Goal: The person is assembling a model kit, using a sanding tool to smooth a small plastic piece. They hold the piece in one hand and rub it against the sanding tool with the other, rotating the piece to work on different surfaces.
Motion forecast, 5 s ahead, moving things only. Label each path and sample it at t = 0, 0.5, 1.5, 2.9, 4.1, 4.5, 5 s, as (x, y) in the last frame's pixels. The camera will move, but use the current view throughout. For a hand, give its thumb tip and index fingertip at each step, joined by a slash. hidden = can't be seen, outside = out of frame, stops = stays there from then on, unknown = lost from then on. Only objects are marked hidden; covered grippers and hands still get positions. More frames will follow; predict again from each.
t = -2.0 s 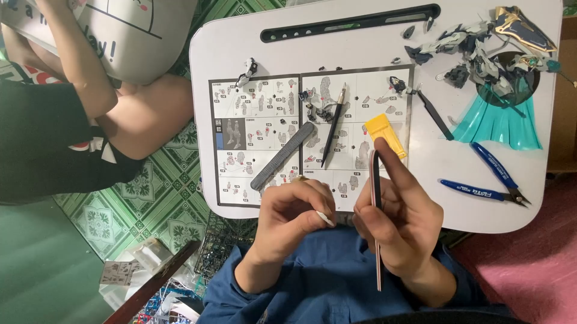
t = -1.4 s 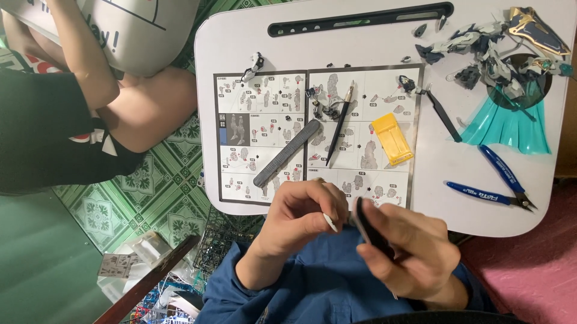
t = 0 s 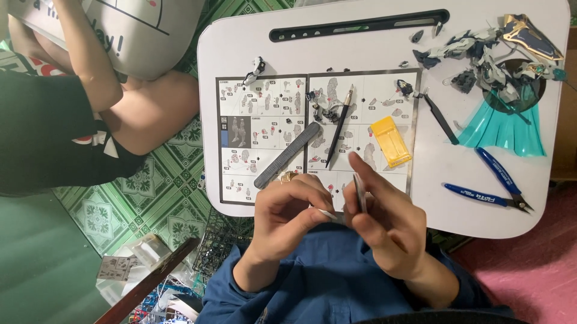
black sanding stick with pink core: (361, 205) (369, 204) (375, 209) (383, 228) (375, 222) (375, 222) (380, 222)
small white plastic model piece: (328, 215) (331, 213) (336, 213) (322, 213) (321, 222) stops
right hand: (358, 216)/(359, 159) (348, 219)/(344, 160) (348, 217)/(343, 202) (373, 243)/(376, 178) (357, 229)/(343, 209) (353, 229)/(343, 210) (359, 236)/(350, 210)

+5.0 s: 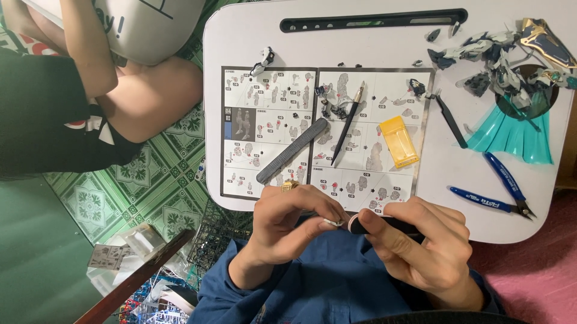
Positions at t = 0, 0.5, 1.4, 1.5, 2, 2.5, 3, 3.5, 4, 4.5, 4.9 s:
black sanding stick with pink core: (395, 226) (391, 225) (390, 225) (390, 225) (392, 225) (388, 223) (386, 218) (373, 201) (378, 209) (384, 225) (375, 234)
small white plastic model piece: (332, 222) (334, 223) (335, 221) (333, 220) (333, 221) (335, 216) (337, 212) (342, 221) (346, 223) (343, 221) (339, 218)
left hand: (335, 221)/(333, 219) (337, 222)/(337, 218) (338, 220)/(338, 216) (336, 220)/(336, 217) (335, 221)/(335, 218) (330, 203)/(337, 209) (334, 202)/(336, 205) (339, 216)/(346, 218) (347, 222)/(346, 220) (343, 221)/(343, 216) (342, 216)/(339, 212)
right hand: (373, 239)/(364, 212) (369, 235)/(360, 213) (370, 239)/(358, 212) (369, 238)/(357, 211) (370, 240)/(359, 210) (364, 225)/(363, 197) (362, 217)/(363, 191) (354, 217)/(357, 149) (362, 219)/(347, 172) (375, 229)/(382, 180) (359, 238)/(366, 198)

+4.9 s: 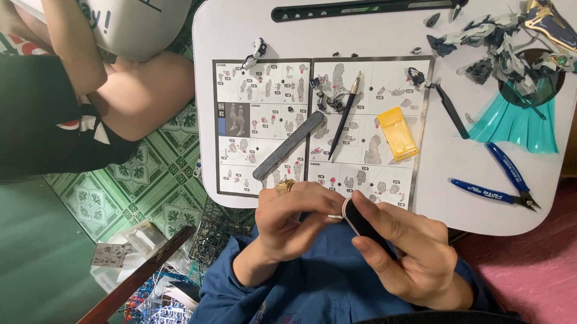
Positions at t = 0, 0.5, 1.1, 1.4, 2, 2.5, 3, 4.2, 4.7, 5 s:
black sanding stick with pink core: (372, 232) (371, 231) (377, 233) (380, 240) (378, 242) (377, 242) (376, 240) (380, 223) (394, 225) (397, 230)
small white plastic model piece: (334, 217) (334, 217) (340, 219) (334, 219) (334, 221) (334, 220) (334, 219) (330, 227) (329, 231) (330, 237)
left hand: (338, 214)/(335, 210) (330, 203)/(334, 208) (326, 216)/(336, 213) (320, 228)/(331, 221) (326, 235)/(330, 231) (328, 235)/(332, 228) (326, 228)/(328, 225) (328, 235)/(329, 215) (333, 239)/(325, 226) (330, 236)/(335, 230)
right hand: (356, 237)/(363, 195) (352, 230)/(362, 196) (362, 232)/(369, 197) (365, 239)/(369, 206) (363, 236)/(361, 205) (363, 237)/(359, 204) (361, 234)/(357, 204) (365, 238)/(371, 188) (359, 235)/(353, 207) (363, 246)/(353, 213)

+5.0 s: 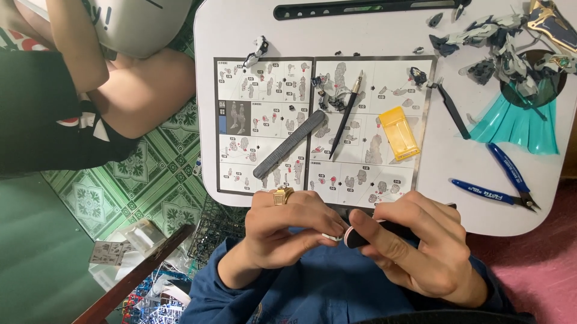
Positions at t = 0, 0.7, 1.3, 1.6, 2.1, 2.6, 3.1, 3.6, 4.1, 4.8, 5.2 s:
black sanding stick with pink core: (398, 230) (398, 230) (397, 229) (396, 229) (393, 228) (394, 230) (396, 230) (398, 230) (394, 226) (396, 230) (370, 208)
right hand: (364, 246)/(354, 213) (362, 247)/(352, 213) (360, 244)/(353, 207) (360, 243)/(350, 207) (358, 244)/(348, 209) (360, 244)/(348, 210) (360, 246)/(351, 209) (368, 245)/(357, 207) (360, 241)/(352, 203) (360, 245)/(351, 211) (348, 244)/(339, 169)

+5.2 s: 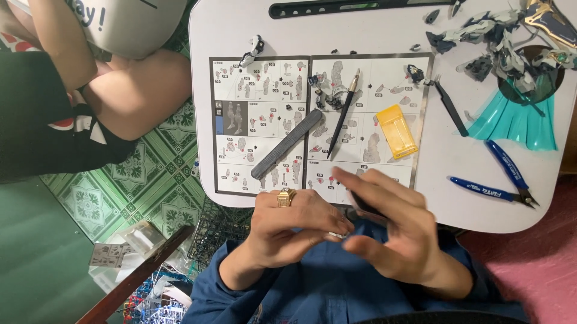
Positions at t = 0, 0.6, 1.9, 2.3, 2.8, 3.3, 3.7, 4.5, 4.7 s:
black sanding stick with pink core: (370, 207) (359, 214) (384, 216) (381, 209) (383, 207) (387, 220) (387, 216) (419, 220) (417, 217)
small white plastic model piece: (336, 235) (337, 237) (336, 222) (342, 221) (343, 214) (352, 216) (342, 218) (334, 237) (336, 235)
left hand: (332, 230)/(343, 231) (334, 233)/(342, 235) (337, 223)/(339, 216) (340, 218)/(344, 215) (337, 208)/(341, 208) (346, 208)/(346, 211) (344, 219)/(339, 213) (331, 238)/(328, 225) (333, 235)/(335, 222)
right hand: (348, 244)/(338, 168) (349, 236)/(340, 188) (360, 227)/(355, 193) (362, 222)/(359, 183) (360, 213)/(359, 177) (358, 223)/(359, 208) (370, 221)/(353, 192) (399, 225)/(405, 195) (398, 221)/(404, 191)

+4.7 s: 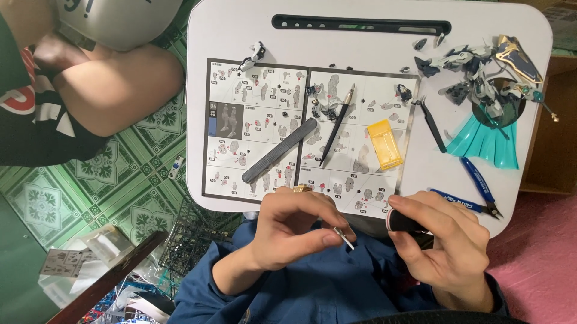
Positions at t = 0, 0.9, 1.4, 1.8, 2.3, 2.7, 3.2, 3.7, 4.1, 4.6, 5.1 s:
black sanding stick with pink core: (413, 222) (404, 229) (402, 229) (396, 236) (384, 240) (385, 239) (384, 237) (411, 250) (413, 271) (406, 247) (392, 242)
small white plastic model piece: (343, 238) (344, 237) (337, 249) (348, 239) (353, 238) (355, 233) (358, 236) (363, 238) (363, 246) (361, 245) (352, 241)
left hand: (341, 237)/(342, 225) (340, 235)/(341, 225) (335, 241)/(341, 238) (342, 235)/(346, 226) (348, 238)/(350, 233) (347, 238)/(350, 234) (347, 235)/(356, 229) (355, 239)/(357, 230) (358, 244)/(359, 237) (355, 243)/(354, 236) (347, 236)/(346, 232)
right hand: (395, 226)/(401, 198) (392, 230)/(391, 199) (389, 231)/(387, 201) (382, 240)/(383, 209) (370, 250)/(371, 227) (373, 251)/(372, 227) (376, 248)/(373, 219) (367, 243)/(371, 229) (371, 252)/(376, 237) (386, 268)/(393, 202) (366, 251)/(365, 221)

